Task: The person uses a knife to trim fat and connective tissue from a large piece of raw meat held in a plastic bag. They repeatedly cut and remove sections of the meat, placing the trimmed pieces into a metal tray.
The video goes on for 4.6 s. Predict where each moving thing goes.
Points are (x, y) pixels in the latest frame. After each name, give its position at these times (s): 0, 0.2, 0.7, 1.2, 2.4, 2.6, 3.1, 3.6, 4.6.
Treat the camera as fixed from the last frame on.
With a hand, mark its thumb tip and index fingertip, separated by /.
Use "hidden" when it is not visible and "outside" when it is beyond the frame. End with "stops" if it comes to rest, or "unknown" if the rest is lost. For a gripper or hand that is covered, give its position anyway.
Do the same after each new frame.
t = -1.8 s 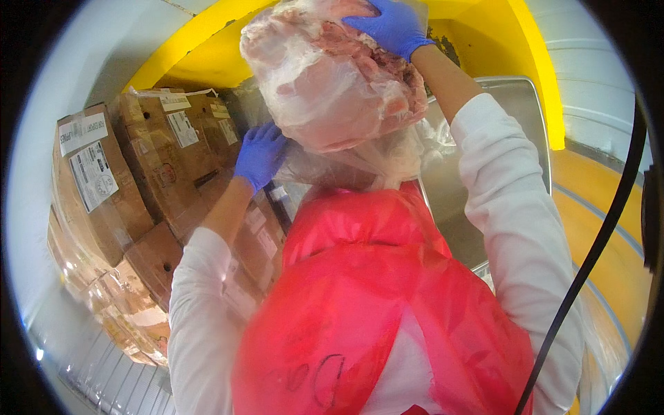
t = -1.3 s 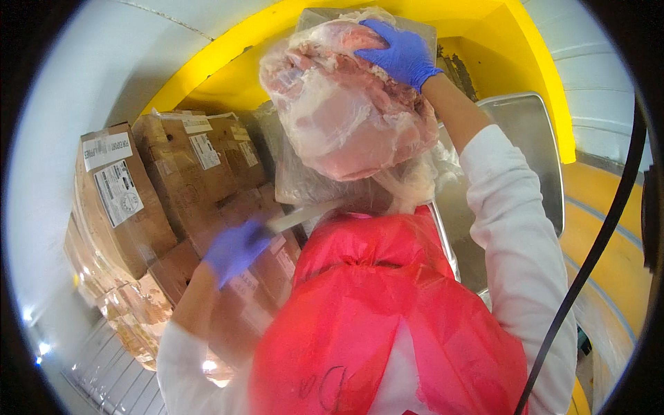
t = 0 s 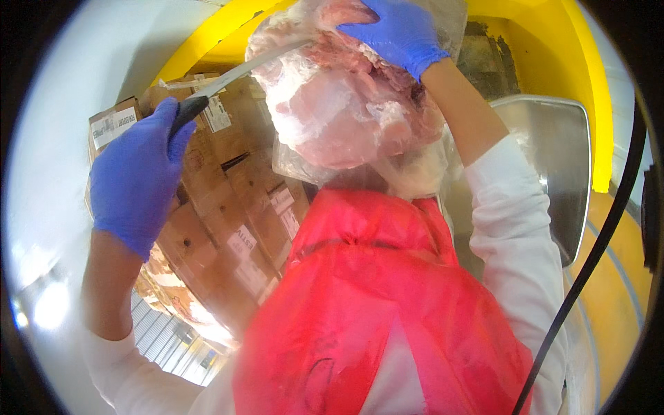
large piece of raw meat: (344, 85) (342, 82) (342, 80) (338, 82) (341, 78) (342, 75) stops
long knife with black handle: (226, 80) (236, 86) (302, 111) (315, 121) (227, 88) (260, 107) (258, 93) (216, 67) (250, 62)
left hand: (184, 125)/(171, 109) (207, 131)/(186, 116) (311, 160)/(299, 162) (327, 162)/(331, 174) (221, 117)/(204, 125) (260, 137)/(248, 145) (254, 122)/(245, 122) (192, 90)/(173, 93) (231, 87)/(223, 85)

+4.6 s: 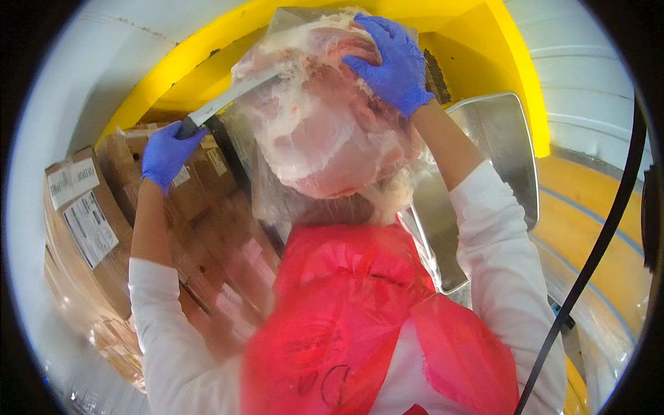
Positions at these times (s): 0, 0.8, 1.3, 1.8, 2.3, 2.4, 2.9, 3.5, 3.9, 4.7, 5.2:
large piece of raw meat: (332, 104) (320, 113) (322, 112) (328, 111) (324, 108) (328, 104) (323, 111) (324, 109) (319, 108) (321, 108) (327, 110)
long knife with black handle: (220, 103) (219, 180) (212, 171) (227, 140) (255, 96) (264, 100) (290, 149) (244, 173) (267, 113) (333, 135) (319, 173)
left hand: (204, 131)/(190, 131) (224, 214)/(217, 221) (205, 224)/(188, 204) (201, 143)/(183, 133) (238, 115)/(208, 123) (243, 134)/(214, 146) (299, 188)/(280, 200) (249, 178)/(223, 189) (260, 134)/(232, 145) (355, 153)/(360, 170) (310, 161)/(325, 190)
right hand: (344, 62)/(348, 28) (319, 71)/(308, 65) (312, 42)/(315, 41) (311, 42)/(314, 40) (317, 39)/(320, 39) (318, 40)/(321, 40) (325, 49)/(318, 44) (319, 39)/(317, 35) (320, 36)/(318, 33) (332, 39)/(329, 37) (327, 47)/(325, 44)

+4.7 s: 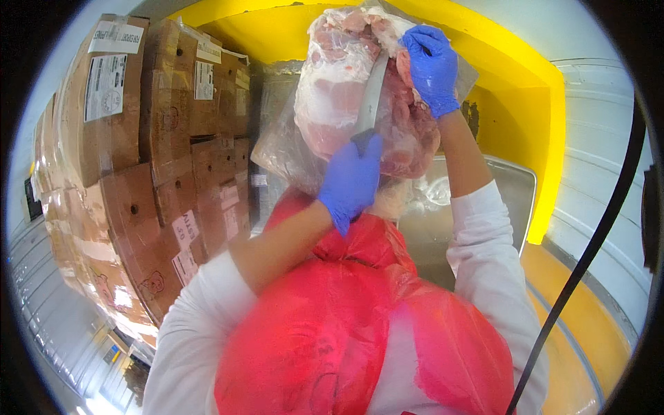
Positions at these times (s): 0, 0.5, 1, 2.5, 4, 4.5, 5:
long knife with black handle: (368, 110) (340, 143) (220, 157) (260, 151) (289, 176) stops
left hand: (378, 139)/(373, 159) (336, 122)/(336, 153) (255, 146)/(252, 180) (255, 200)/(249, 199) (357, 39)/(366, 35) (384, 54)/(357, 31) (370, 50)/(368, 49)
right hand: (408, 41)/(407, 37) (401, 43)/(400, 41) (388, 54)/(368, 36) (388, 35)/(395, 36) (356, 22)/(349, 21) (370, 8)/(389, 3) (382, 15)/(386, 18)

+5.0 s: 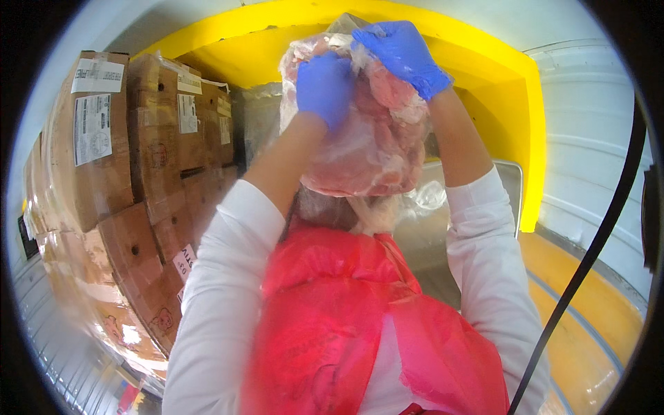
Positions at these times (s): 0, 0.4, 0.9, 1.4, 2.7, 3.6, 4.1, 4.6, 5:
large piece of raw meat: (358, 114) (355, 119) (353, 113) (355, 111) (355, 117) (361, 122) (341, 112) (341, 114) (347, 115)
left hand: (348, 72)/(345, 70) (330, 57)/(332, 58) (342, 59)/(327, 39) (328, 50)/(324, 44) (329, 38)/(321, 38) (340, 39)/(335, 39) (291, 50)/(298, 44) (294, 16)/(298, 7) (340, 50)/(343, 39)
right hand: (357, 36)/(360, 37) (362, 34)/(368, 37) (323, 25)/(327, 25) (336, 7)/(339, 15) (340, 19)/(337, 19) (361, 31)/(358, 34) (355, 32)/(358, 39) (376, 23)/(381, 43) (409, 25)/(405, 51)

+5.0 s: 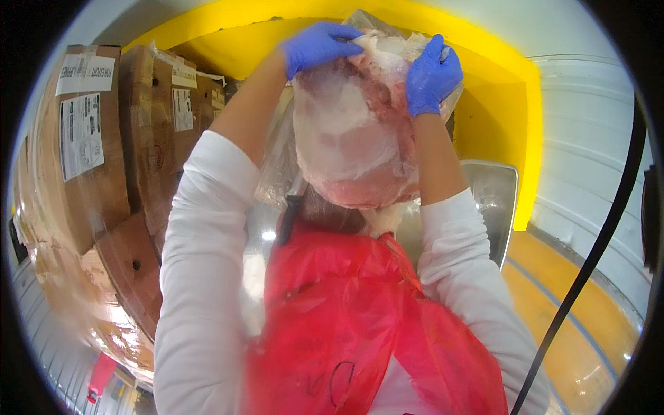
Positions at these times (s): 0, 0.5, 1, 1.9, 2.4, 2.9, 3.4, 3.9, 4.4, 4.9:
large piece of raw meat: (361, 119) (359, 123) (359, 122) (373, 126) (368, 128) (358, 120) (368, 124) (365, 120) (372, 118) (366, 115)
long knife with black handle: (295, 202) (295, 202) (295, 202) (227, 196) (288, 112) (335, 55) (319, 132) (341, 133) (275, 90) (293, 102)
left hand: (360, 52)/(362, 39) (304, 93)/(310, 93) (326, 9)/(326, 5) (217, 242)/(209, 234) (225, 151)/(227, 114) (277, 57)/(272, 36) (297, 183)/(279, 185) (318, 173)/(329, 199) (221, 124)/(212, 97) (265, 144)/(250, 131)
right hand: (437, 36)/(429, 60) (426, 31)/(423, 58) (423, 30)/(422, 54) (338, 227)/(344, 204) (397, 92)/(421, 55) (394, 79)/(412, 55) (407, 83)/(428, 63) (404, 74)/(418, 53) (411, 74)/(426, 55) (410, 78)/(429, 61)

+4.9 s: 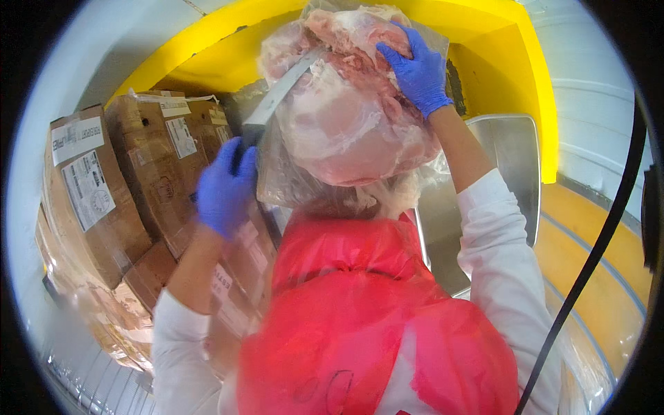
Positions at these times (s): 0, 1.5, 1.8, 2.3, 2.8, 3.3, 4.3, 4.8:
large piece of raw meat: (351, 96) (351, 96) (357, 94) (356, 93) (369, 95) (373, 97) (372, 90) (370, 98)
long knife with black handle: (268, 106) outside outside outside (238, 63) (244, 51) (256, 28) (235, 108)
left hand: (253, 152)/(239, 143) outside outside outside (195, 93)/(173, 91) (238, 76)/(221, 60) (212, 18)/(191, 16) (197, 129)/(178, 123)
right hand: (382, 47)/(397, 24) (388, 39)/(398, 23) (385, 53)/(416, 35) (365, 46)/(380, 18) (359, 52)/(346, 9) (440, 110)/(470, 93) (385, 143)/(428, 114) (393, 138)/(433, 106)

